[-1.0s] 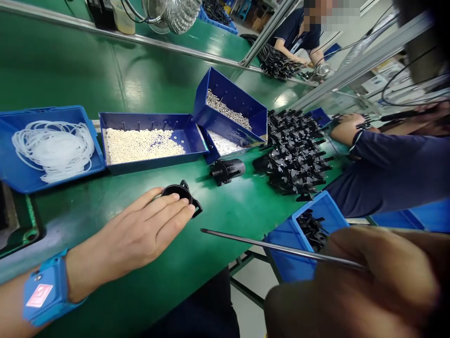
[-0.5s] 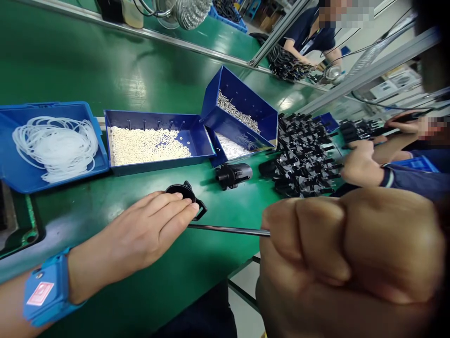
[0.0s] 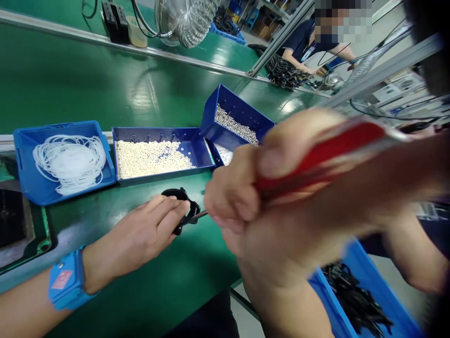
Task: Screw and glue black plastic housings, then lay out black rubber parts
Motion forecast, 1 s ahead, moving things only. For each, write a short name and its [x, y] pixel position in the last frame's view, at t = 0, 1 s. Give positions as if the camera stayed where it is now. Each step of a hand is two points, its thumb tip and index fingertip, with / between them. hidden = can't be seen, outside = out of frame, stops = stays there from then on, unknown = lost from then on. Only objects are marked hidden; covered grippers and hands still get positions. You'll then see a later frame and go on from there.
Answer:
left hand: [175, 225]/[188, 209] [175, 230]/[183, 222]

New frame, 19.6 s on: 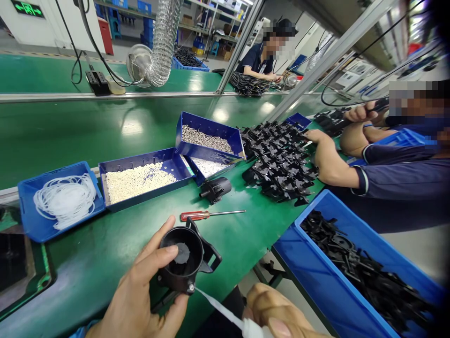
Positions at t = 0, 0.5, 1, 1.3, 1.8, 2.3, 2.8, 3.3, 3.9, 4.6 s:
left hand: [179, 280]/[175, 243] [177, 279]/[177, 247] [184, 283]/[179, 245] [186, 288]/[176, 244] [186, 288]/[176, 244] [184, 285]/[177, 245] [183, 285]/[176, 243] [181, 282]/[175, 243] [183, 286]/[175, 244] [185, 285]/[176, 242]

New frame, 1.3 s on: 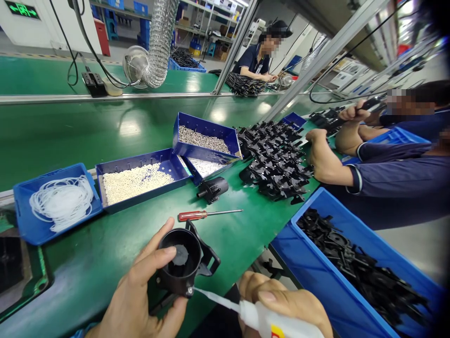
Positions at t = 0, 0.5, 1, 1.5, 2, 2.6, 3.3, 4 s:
white glue bottle: [267, 322] [267, 323] [268, 323] [267, 321] [266, 319] [267, 320] [267, 320] [265, 285]
left hand: [183, 287]/[172, 244] [184, 288]/[172, 243] [181, 284]/[174, 245] [181, 284]/[172, 243] [178, 281]/[171, 242] [180, 285]/[171, 244] [182, 285]/[172, 242] [167, 275]/[167, 249]
right hand: outside/[261, 298] outside/[262, 299] outside/[263, 298] outside/[262, 297] outside/[262, 300] outside/[260, 294] outside/[259, 296] [297, 285]/[259, 271]

